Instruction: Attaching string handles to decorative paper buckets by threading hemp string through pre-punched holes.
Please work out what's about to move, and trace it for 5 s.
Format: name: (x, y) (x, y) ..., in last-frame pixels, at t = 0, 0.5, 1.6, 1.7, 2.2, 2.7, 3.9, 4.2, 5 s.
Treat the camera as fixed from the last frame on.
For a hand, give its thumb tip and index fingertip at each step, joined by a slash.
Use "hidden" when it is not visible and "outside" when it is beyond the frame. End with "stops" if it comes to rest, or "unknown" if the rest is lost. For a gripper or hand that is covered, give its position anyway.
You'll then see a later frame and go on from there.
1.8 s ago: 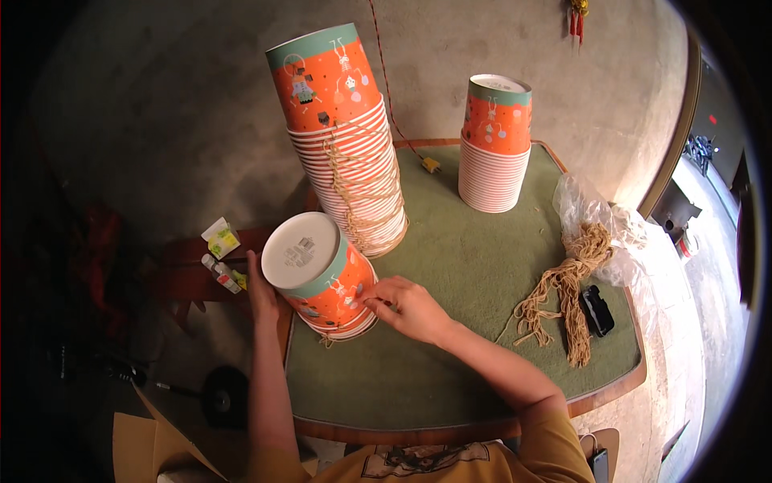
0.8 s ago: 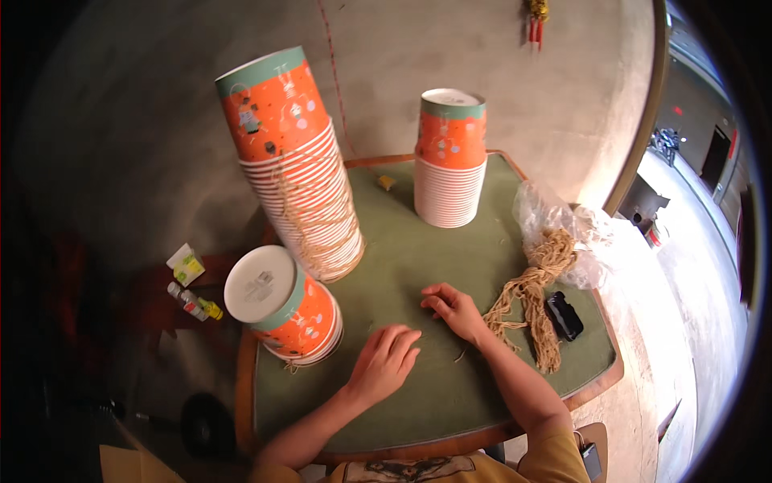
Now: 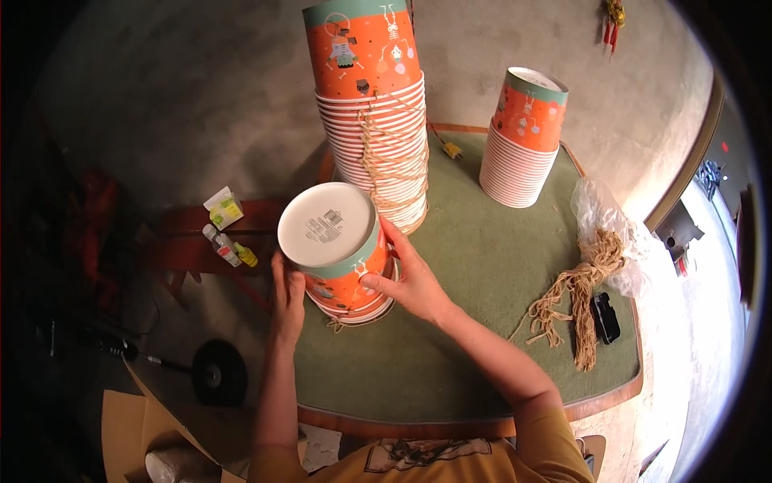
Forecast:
orange Halloween paper bucket: (530, 110) (530, 110) (530, 110) (530, 110) (525, 111) (528, 108) (551, 62) (564, 46) (536, 97)
orange Halloween paper bucket: hidden hidden hidden hidden hidden hidden hidden (551, 88) (510, 160)
left hand: (293, 270)/(283, 245) (272, 270)/(280, 251) (464, 278)/(460, 256) (467, 281)/(465, 264) (469, 283)/(468, 269) (470, 282)/(470, 268) (470, 282)/(470, 268) (470, 282)/(468, 268) (504, 157)/(494, 144)
right hand: (361, 282)/(381, 218) (364, 295)/(384, 241) (476, 236)/(473, 230) (495, 206)/(496, 198) (541, 96)/(540, 86) (540, 85)/(540, 81) (574, 47)/(573, 44) (595, 34)/(595, 32) (597, 95)/(597, 93)

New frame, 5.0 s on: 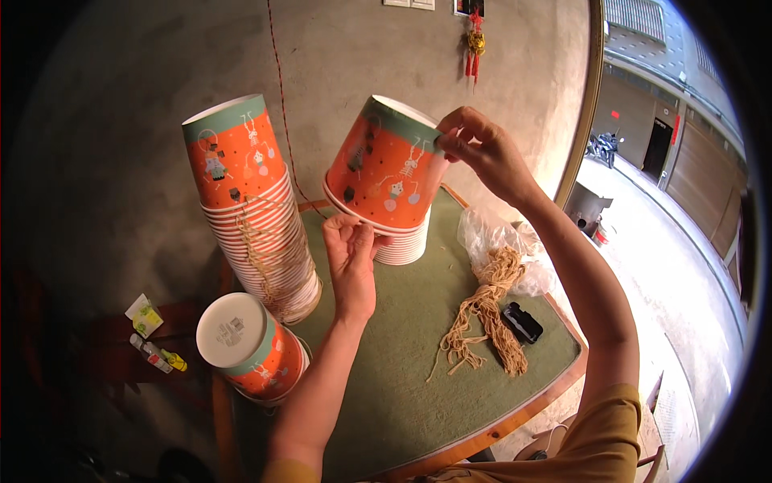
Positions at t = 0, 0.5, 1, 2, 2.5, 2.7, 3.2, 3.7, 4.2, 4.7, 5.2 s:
orange Halloween paper bucket: (386, 163) (386, 179) (451, 156) (437, 246) (452, 254) stops
orange Halloween paper bucket: (372, 228) (370, 243) (379, 273) (388, 309) (389, 307) (391, 310) (392, 304) (387, 295) (383, 303) (377, 310) (387, 305)
left hand: (366, 226)/(356, 218) (351, 250)/(339, 244) (337, 308)/(327, 302) (367, 355)/(379, 346) (380, 354)/(399, 342) (374, 353)/(369, 337) (357, 346)/(355, 331) (356, 342)/(356, 334) (374, 349)/(353, 325) (356, 343)/(348, 329) (358, 345)/(354, 329)
right hand: (440, 142)/(441, 140) (431, 150)/(432, 149) (519, 144)/(513, 143) (472, 275)/(471, 270) (440, 311)/(436, 293) (445, 310)/(438, 292) (437, 321)/(443, 287) (424, 330)/(439, 290) (419, 338)/(428, 305) (414, 348)/(419, 323) (419, 341)/(430, 341)

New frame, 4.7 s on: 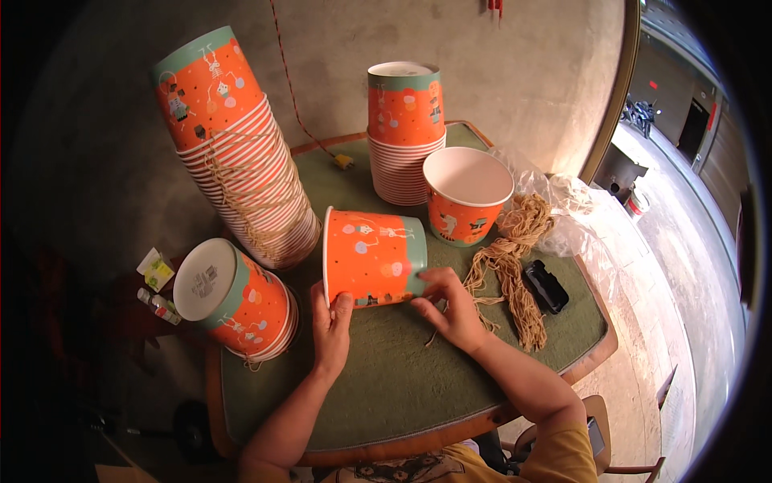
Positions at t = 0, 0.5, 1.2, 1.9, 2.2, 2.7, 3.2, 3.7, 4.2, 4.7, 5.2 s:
left hand: (346, 295)/(340, 278) (347, 298)/(346, 279) (335, 293)/(331, 270) (332, 291)/(331, 270) (325, 288)/(327, 269) (323, 293)/(325, 269) (328, 292)/(328, 267) (322, 295)/(325, 267) (323, 295)/(323, 266) (334, 293)/(335, 281) (330, 292)/(337, 273)
right hand: (416, 305)/(422, 276) (422, 297)/(436, 298) (402, 326)/(399, 304) (409, 318)/(408, 306) (404, 326)/(400, 311) (420, 312)/(417, 298) (410, 318)/(420, 312) (400, 341)/(397, 318) (421, 307)/(418, 299) (402, 330)/(400, 309) (437, 293)/(426, 291)

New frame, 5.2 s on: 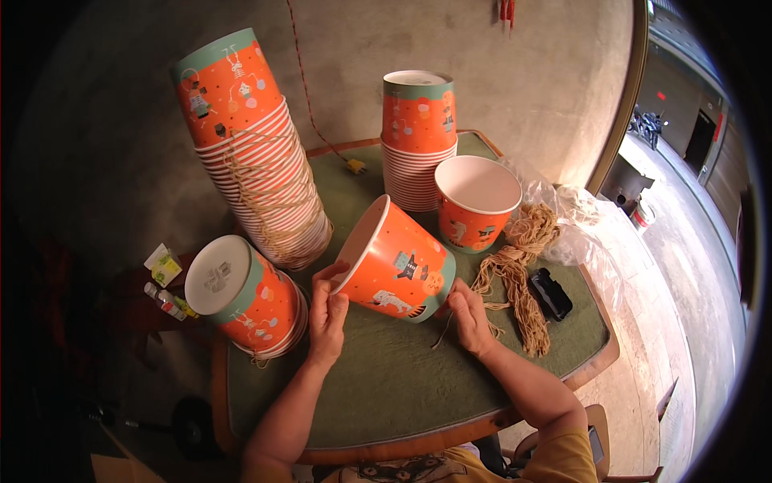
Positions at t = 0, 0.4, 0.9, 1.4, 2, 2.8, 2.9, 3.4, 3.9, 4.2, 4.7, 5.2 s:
orange Halloween paper bucket: (394, 261) (394, 250) (390, 254) (391, 261) (387, 256) (370, 247) (375, 248) (375, 247) (373, 249) (362, 241) (358, 228) (357, 230)
single piece of hemp string: hidden hidden hidden hidden hidden hidden hidden (441, 337) (431, 360) (345, 345) (427, 297) (429, 302)
left hand: (342, 292)/(348, 275) (340, 293)/(344, 272) (346, 296)/(345, 271) (344, 298)/(343, 271) (343, 294)/(340, 277) (381, 269)/(377, 265) (394, 277)/(391, 272) (396, 290)/(393, 287) (393, 290)/(388, 286) (370, 276)/(376, 257) (393, 261)/(384, 244) (382, 254)/(376, 247)
right hand: (445, 297)/(434, 295) (446, 291)/(445, 296) (419, 315)/(419, 304) (417, 330)/(413, 304) (425, 307)/(424, 311) (437, 305)/(431, 295) (460, 292)/(454, 285) (447, 333)/(446, 325) (361, 441)/(352, 429) (372, 345)/(364, 333) (408, 249)/(406, 250) (398, 240)/(401, 237)

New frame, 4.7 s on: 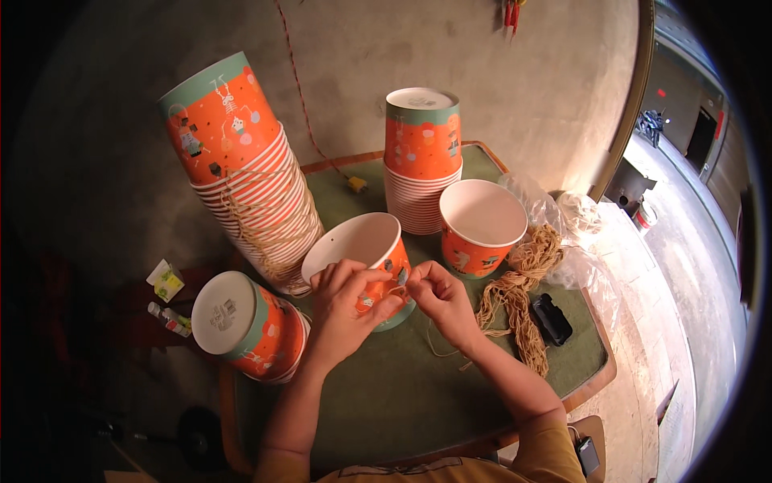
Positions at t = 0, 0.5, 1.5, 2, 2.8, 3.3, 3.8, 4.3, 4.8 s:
orange Halloween paper bucket: (361, 266) (359, 267) (355, 264) (353, 264) (356, 270) (385, 247) (375, 256) (366, 260) (359, 258)
single piece of hemp string: (429, 332) (431, 339) (429, 334) (427, 334) (426, 323) (440, 323) (437, 318) (377, 287) (375, 285)
left hand: (395, 299)/(387, 282) (384, 290)/(378, 285) (373, 293)/(367, 285) (373, 295)/(364, 286) (369, 295)/(365, 272) (382, 318)/(391, 316) (386, 304)/(378, 294) (363, 289)/(359, 276) (367, 295)/(365, 271)
right hand: (410, 286)/(409, 285) (401, 280)/(404, 274) (383, 292)/(382, 292) (383, 288)/(386, 291) (410, 252)/(410, 258) (457, 227)/(447, 231) (447, 229)/(437, 239) (389, 296)/(396, 288) (384, 293)/(394, 284)

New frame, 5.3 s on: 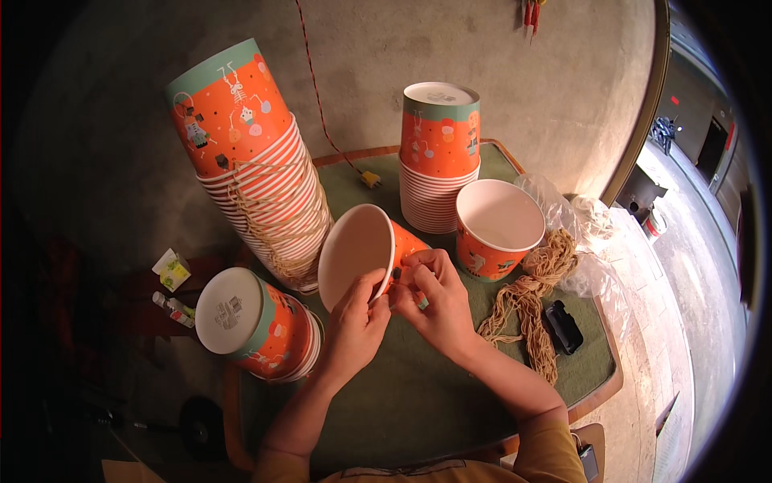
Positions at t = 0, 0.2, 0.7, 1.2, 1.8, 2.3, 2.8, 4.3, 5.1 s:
orange Halloween paper bucket: (372, 260) (372, 260) (360, 269) (362, 283) (397, 308) (396, 314) (389, 315) (411, 308) (411, 308)
single piece of hemp string: (391, 291) (391, 292) (392, 293) (452, 354) (440, 336) (441, 351) (435, 338) (448, 344) (442, 349)
left hand: (385, 298)/(384, 272) (386, 298)/(387, 272) (382, 287)/(388, 285) (397, 292)/(398, 291) (434, 320)/(432, 324) (434, 350)/(439, 331) (427, 334)/(428, 332) (440, 352)/(441, 344) (438, 350)/(439, 347)
right hand: (399, 292)/(411, 286) (400, 292)/(411, 285) (400, 292)/(409, 285) (403, 291)/(416, 286) (448, 323)/(449, 331) (442, 327)/(442, 331) (443, 343)/(448, 336) (456, 348)/(449, 344) (446, 364)/(448, 359)

